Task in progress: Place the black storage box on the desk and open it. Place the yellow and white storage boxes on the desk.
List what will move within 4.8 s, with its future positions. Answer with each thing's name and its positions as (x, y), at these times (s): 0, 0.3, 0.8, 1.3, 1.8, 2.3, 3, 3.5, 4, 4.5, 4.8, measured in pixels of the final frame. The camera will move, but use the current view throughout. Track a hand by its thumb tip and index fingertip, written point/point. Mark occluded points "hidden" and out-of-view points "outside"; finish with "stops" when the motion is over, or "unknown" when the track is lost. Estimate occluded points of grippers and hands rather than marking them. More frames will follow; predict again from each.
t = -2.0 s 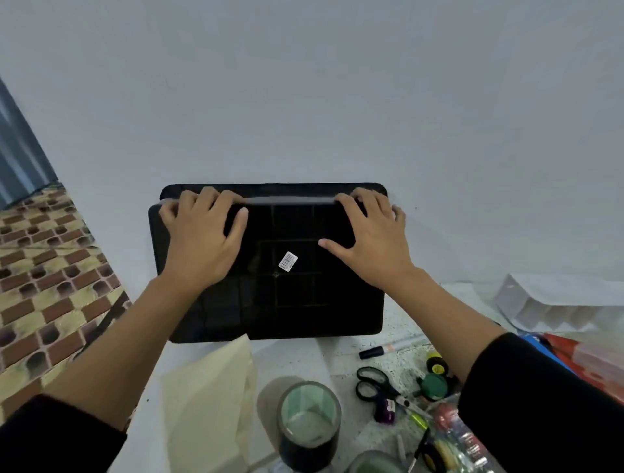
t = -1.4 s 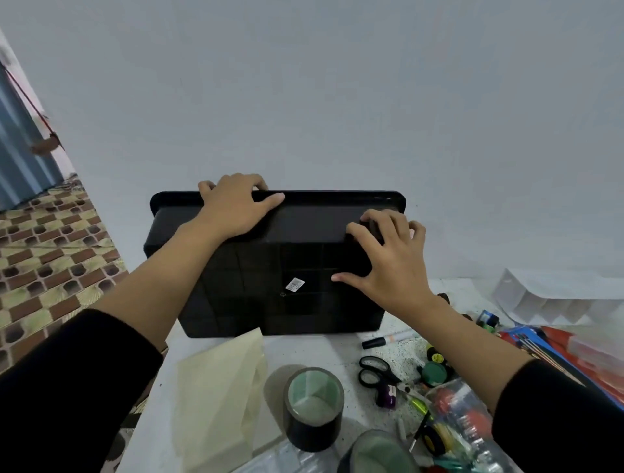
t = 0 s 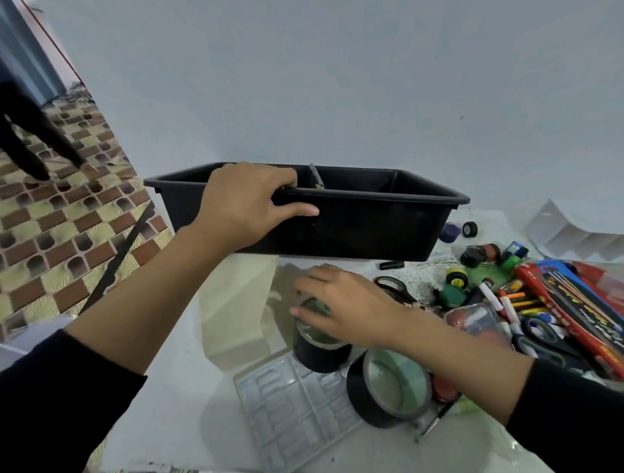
black storage box: (310, 210) (311, 208) (312, 211) (306, 219) (306, 227) stops
yellow desk organizer: (240, 310) (240, 310) (235, 352) (248, 373) (244, 373) (311, 314) (531, 221) (550, 160) (537, 164) (476, 189) (463, 194)
brown paint bottle: (486, 254) (486, 254) (486, 254) (486, 254) (486, 254) (486, 254) (486, 254) (486, 254) (484, 261) (483, 268) (482, 273)
left hand: (319, 205)/(278, 200) (312, 200)/(293, 197) (300, 204)/(294, 203) (287, 277)/(289, 267) (259, 266)/(266, 264) (276, 208)/(248, 247) (554, 124)/(511, 157) (482, 216)/(461, 204) (508, 242)/(488, 243) (502, 264)/(480, 251) (495, 269)/(482, 257)
right hand: (291, 309)/(294, 294) (247, 293)/(244, 286) (252, 349)/(253, 336) (275, 369)/(274, 351) (270, 366)/(266, 350) (326, 268)/(312, 269) (578, 208)/(551, 202) (555, 178)/(566, 156) (534, 184)/(545, 166) (469, 209)/(485, 186) (461, 221)/(469, 204)

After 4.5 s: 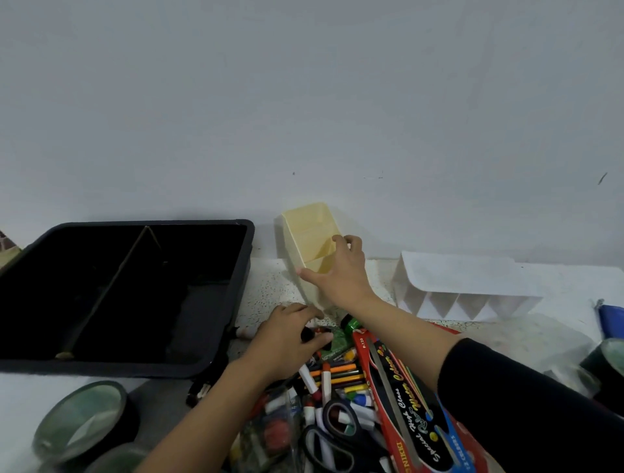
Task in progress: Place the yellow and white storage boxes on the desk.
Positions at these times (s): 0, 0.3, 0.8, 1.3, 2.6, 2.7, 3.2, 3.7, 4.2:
yellow desk organizer: (314, 246) (301, 251) (293, 259) stops
white desk organizer: (463, 287) (463, 287) (463, 287) (464, 284) (389, 230) (383, 229) (372, 237) (387, 245) (401, 245)
brown paint bottle: (320, 333) (317, 340) (317, 334) hidden (326, 320) stops
left hand: (332, 331)/(323, 313) (322, 337)/(318, 321) (314, 338)/(317, 319) (365, 306)/(367, 302) (383, 200)/(388, 194) (377, 201)/(381, 189) (363, 215)/(356, 190) (365, 236)/(366, 223) (361, 268)/(361, 255)
right hand: (297, 269)/(329, 241) (295, 281)/(313, 260) (298, 296)/(311, 266) (415, 276)/(410, 269) (421, 232)/(417, 210) (403, 233)/(405, 208) (379, 260)/(389, 216) (395, 266)/(397, 224) (404, 287)/(401, 268)

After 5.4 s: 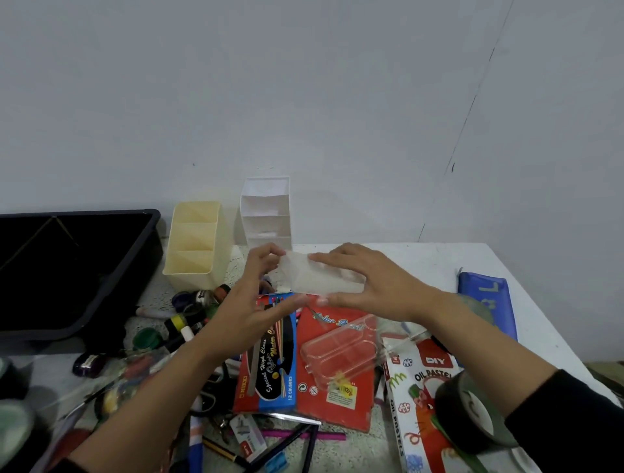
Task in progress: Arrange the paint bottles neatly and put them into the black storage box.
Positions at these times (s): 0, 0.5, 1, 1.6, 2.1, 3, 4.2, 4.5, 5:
long clear plastic tray: (317, 275) (287, 281) (273, 275) (271, 263) (255, 286) (271, 267) (263, 270) (261, 273) (264, 290)
small clear plastic case: (341, 351) (341, 351) (337, 358) (360, 276) hidden hidden hidden hidden hidden
red color pencil pack: (334, 369) (334, 369) (334, 369) (334, 369) (335, 363) (391, 263) (383, 264) stops
red and blue watercolor box: (268, 359) (268, 359) (268, 359) (268, 359) (268, 359) (268, 359) (290, 323) (341, 294) (377, 277)
left hand: (303, 296)/(288, 254) (217, 267)/(224, 273) (220, 274)/(226, 283) (214, 265)/(221, 276) (190, 274)/(205, 288) (203, 255)/(217, 268) (196, 259)/(212, 266) (193, 262)/(210, 273) (202, 279)/(213, 284)
right hand: (320, 297)/(309, 254) (331, 327)/(334, 257) (349, 391)/(322, 323) (353, 297)/(357, 259) (335, 336)/(345, 296) (421, 247)/(417, 243) (278, 355)/(293, 295) (351, 320)/(346, 263) (394, 284)/(371, 265)

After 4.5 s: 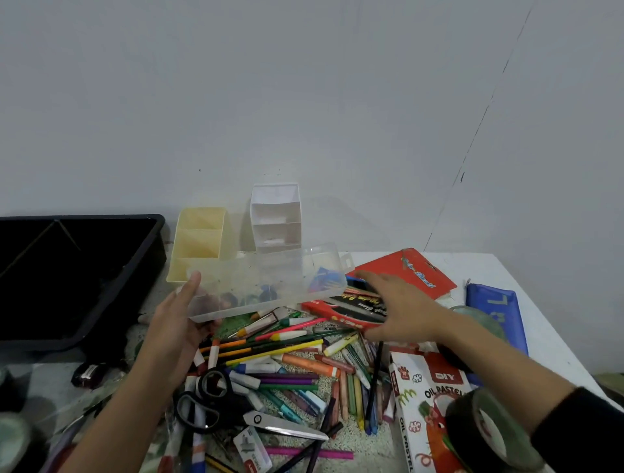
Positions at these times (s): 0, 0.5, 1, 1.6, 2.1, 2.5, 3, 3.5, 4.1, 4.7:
long clear plastic tray: (268, 283) (273, 300) (308, 327) (318, 421) (348, 419) outside outside outside outside outside
red and blue watercolor box: (349, 306) (384, 288) (400, 285) stops
brown paint bottle: hidden hidden hidden (225, 304) (225, 304) (225, 304) (225, 304) (225, 304) (222, 299) (218, 293)
large black-handled scissors: (230, 408) (230, 408) (230, 408) (230, 408) (230, 408) (220, 365) (227, 351) (241, 361) stops
pink marker: (310, 453) (310, 453) (310, 453) (310, 453) (310, 453) (306, 445) (302, 435) (288, 430) stops
blue sharpener: outside outside outside outside outside (275, 472) (263, 451) (252, 431) stops
black pencil: (312, 447) (312, 447) (312, 447) (312, 447) (302, 425) (297, 415) (287, 404) (268, 415) stops
dark pencil: (320, 437) (320, 437) (320, 437) (320, 437) outside (322, 406) (308, 403) (274, 426) stops
left hand: (200, 272)/(217, 282) (209, 290)/(219, 294) (247, 305)/(251, 311) (247, 383)/(272, 367) outside/(312, 439) (289, 437)/(294, 390) (291, 423)/(297, 370) (225, 357)/(236, 336) (232, 303)/(237, 298) (227, 299)/(226, 290)
right hand: (360, 334)/(354, 273) (402, 295)/(379, 275) (413, 336)/(392, 321) (361, 455)/(361, 357) (381, 455)/(368, 356) outside/(320, 417) outside/(294, 440) outside/(285, 414) (252, 309)/(250, 294) (238, 310)/(246, 291)

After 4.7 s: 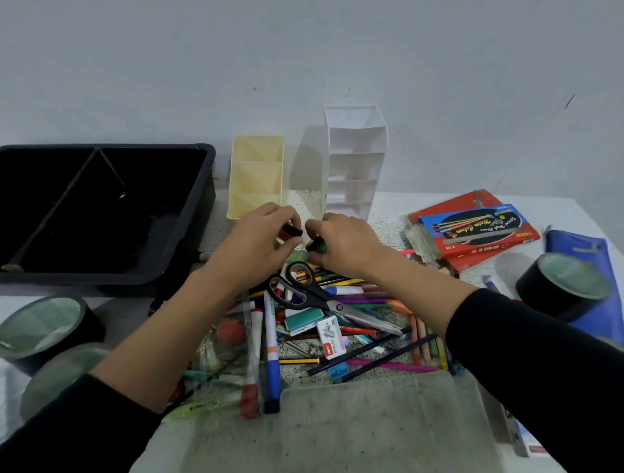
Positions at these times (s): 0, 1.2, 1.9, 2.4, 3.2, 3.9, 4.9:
brown paint bottle: (290, 232) (296, 408) (295, 395) stops
green paint bottle: (316, 245) (327, 410) (325, 395) stops
yellow paint bottle: (188, 353) (188, 353) (188, 353) (186, 346) (164, 340) (339, 380) (358, 395)
lemon yellow paint bottle: (246, 271) (246, 271) (246, 271) (246, 271) (250, 264) (368, 335) (379, 387)
left hand: (299, 238)/(298, 229) (307, 436)/(311, 408) (297, 412)/(301, 389) (192, 356)/(193, 324) (174, 355)/(179, 324) (355, 399)/(356, 373) (366, 412)/(370, 389)
right hand: (305, 250)/(312, 231) (330, 423)/(321, 398) (324, 417)/(325, 396) (253, 284)/(248, 271) (245, 273)/(237, 262) (368, 346)/(361, 328) (378, 414)/(389, 395)

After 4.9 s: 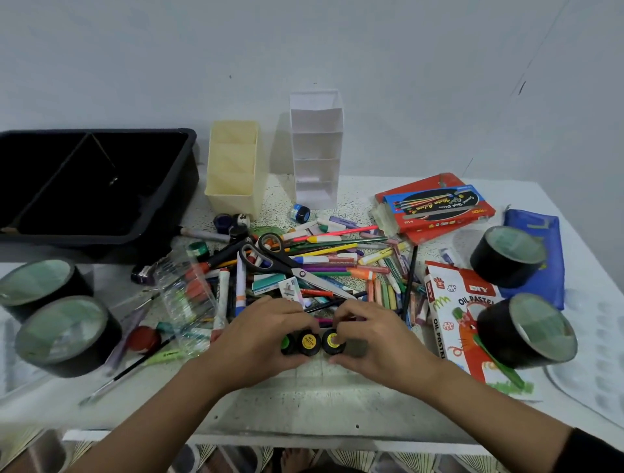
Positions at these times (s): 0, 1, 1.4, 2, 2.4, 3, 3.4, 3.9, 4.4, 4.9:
red paint bottle: (142, 339) (140, 333) (143, 326) (269, 264) (349, 313) (359, 333) (359, 339) stops
black paint bottle: (239, 232) (239, 232) (239, 228) (313, 233) (397, 310) (386, 333) stops
left hand: (316, 357)/(320, 337) (165, 335)/(172, 304) (156, 316)/(160, 308) (268, 263)/(285, 252) (361, 324)/(374, 306) (375, 352)/(360, 333) (367, 363)/(358, 345) (366, 356)/(358, 342) (261, 239)/(271, 230) (241, 229)/(251, 211)
right hand: (329, 362)/(339, 345) (244, 236)/(245, 222) (225, 233)/(230, 219) (313, 238)/(302, 225) (389, 319)/(394, 303) (379, 346)/(392, 341) (385, 354)/(389, 346) (388, 345)/(389, 339) (342, 267)/(340, 259) (290, 213)/(299, 206)

